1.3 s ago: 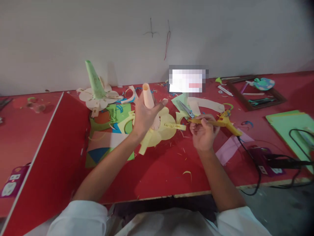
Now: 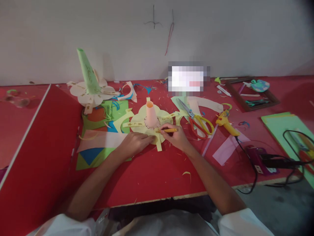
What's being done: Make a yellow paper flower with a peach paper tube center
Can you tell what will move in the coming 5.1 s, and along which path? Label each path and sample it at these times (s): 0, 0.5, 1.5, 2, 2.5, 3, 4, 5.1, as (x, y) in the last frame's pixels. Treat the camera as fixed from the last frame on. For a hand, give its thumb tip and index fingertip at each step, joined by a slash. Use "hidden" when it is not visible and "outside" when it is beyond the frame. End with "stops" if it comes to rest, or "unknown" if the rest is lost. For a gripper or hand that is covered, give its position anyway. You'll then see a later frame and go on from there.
yellow paper flower with peach tube: (152, 122) (152, 122) (152, 121) (152, 121) (151, 121) (152, 121) (152, 121) (158, 132)
yellow pen: (168, 130) (169, 131) (172, 136) (170, 138) (170, 138) (170, 138) (170, 137) (180, 130)
left hand: (148, 139)/(152, 138) (147, 140)/(152, 139) (148, 142)/(154, 141) (148, 143)/(154, 141) (148, 143)/(155, 141) (148, 143)/(155, 141) (149, 143)/(155, 141) (171, 100)/(161, 104)
right hand: (161, 131)/(160, 133) (162, 132)/(161, 133) (164, 139)/(164, 141) (164, 142)/(162, 143) (164, 143)/(163, 144) (165, 142)/(164, 143) (164, 141)/(163, 143) (174, 129)/(170, 125)

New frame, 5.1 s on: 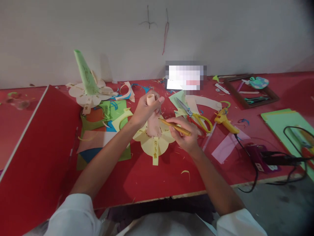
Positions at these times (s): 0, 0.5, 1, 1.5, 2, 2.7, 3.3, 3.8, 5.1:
yellow pen: (177, 128) (172, 128) (173, 128) (174, 128) (172, 130) (170, 132) (171, 131) (172, 130) (195, 124)
right hand: (171, 127)/(166, 123) (166, 127)/(162, 124) (167, 126)/(163, 124) (167, 127)/(163, 126) (166, 128)/(163, 127) (163, 131)/(160, 131) (165, 129)/(163, 129) (166, 129)/(163, 130) (188, 120)/(184, 121)

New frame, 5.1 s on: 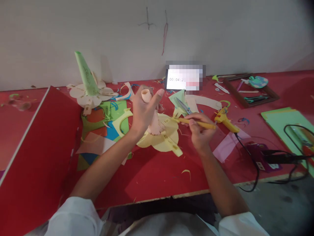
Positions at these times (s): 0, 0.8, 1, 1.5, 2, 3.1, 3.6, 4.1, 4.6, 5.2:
yellow paper flower with peach tube: (156, 128) (158, 133) stops
yellow pen: (195, 123) (216, 118) (213, 125) (182, 129) (179, 127) (178, 127) (178, 127) (176, 128) (175, 131) (175, 134)
left hand: (165, 91)/(153, 98) (177, 97)/(166, 104) (171, 97)/(162, 102) (167, 98)/(163, 104) (166, 100)/(156, 109) stops
right hand: (188, 119)/(184, 120) (211, 115)/(205, 115) (203, 119)/(196, 120) (175, 128)/(172, 126) (172, 127)/(169, 123) (171, 127)/(168, 123) (171, 126)/(168, 125) (171, 127)/(168, 127) (168, 130)/(166, 131) (168, 131)/(167, 134)

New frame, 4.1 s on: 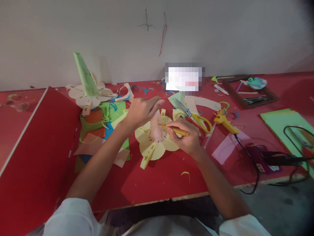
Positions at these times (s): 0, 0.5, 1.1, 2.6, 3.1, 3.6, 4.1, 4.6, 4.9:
yellow paper flower with peach tube: (156, 134) (157, 134) (157, 134) (161, 136) stops
yellow pen: (175, 130) (173, 132) (174, 135) (175, 139) (174, 137) (175, 137) (176, 137) (176, 136) (194, 130)
left hand: (164, 101)/(154, 111) (164, 100)/(154, 111) (164, 100)/(154, 111) (160, 98)/(153, 111) (159, 99)/(153, 110) (159, 99)/(154, 111) (159, 99)/(153, 110) (160, 99)/(154, 110) (171, 110)/(170, 103)
right hand: (169, 128)/(166, 129) (167, 131)/(164, 132) (167, 133)/(166, 135) (168, 136)/(166, 139) (168, 135)/(166, 138) (169, 135)/(166, 137) (168, 135)/(168, 138) (169, 134)/(167, 136) (187, 126)/(183, 127)

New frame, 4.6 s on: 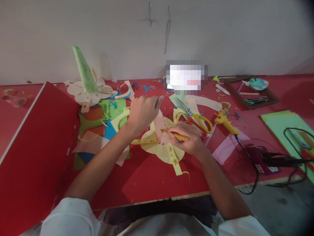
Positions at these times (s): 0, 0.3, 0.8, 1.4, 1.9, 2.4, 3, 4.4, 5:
yellow pen: (177, 136) (196, 130) (216, 127) (174, 141) (172, 141) (175, 140) (178, 140) (175, 140) (175, 140)
left hand: (161, 97)/(155, 109) (173, 109)/(172, 102) (175, 91)/(168, 93) (171, 96)/(161, 103) (169, 96)/(159, 103) stops
right hand: (171, 133)/(168, 136) (188, 125)/(185, 127) (213, 123)/(204, 124) (167, 139)/(164, 140) (166, 138)/(163, 140) (169, 137)/(166, 140) (171, 135)/(169, 139) (168, 138)/(166, 141) (167, 139)/(165, 140)

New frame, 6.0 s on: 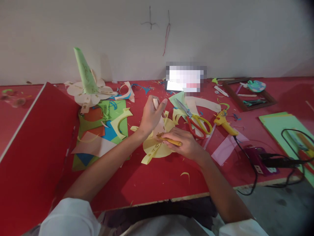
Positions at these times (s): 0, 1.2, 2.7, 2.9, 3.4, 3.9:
yellow pen: (170, 140) (177, 142) (186, 123) (179, 120) stops
left hand: (168, 97)/(158, 104) (167, 98)/(158, 105) (156, 102)/(155, 106) stops
right hand: (164, 141)/(162, 141) (169, 139)/(169, 143) (180, 122)/(176, 118) (172, 119)/(168, 115) stops

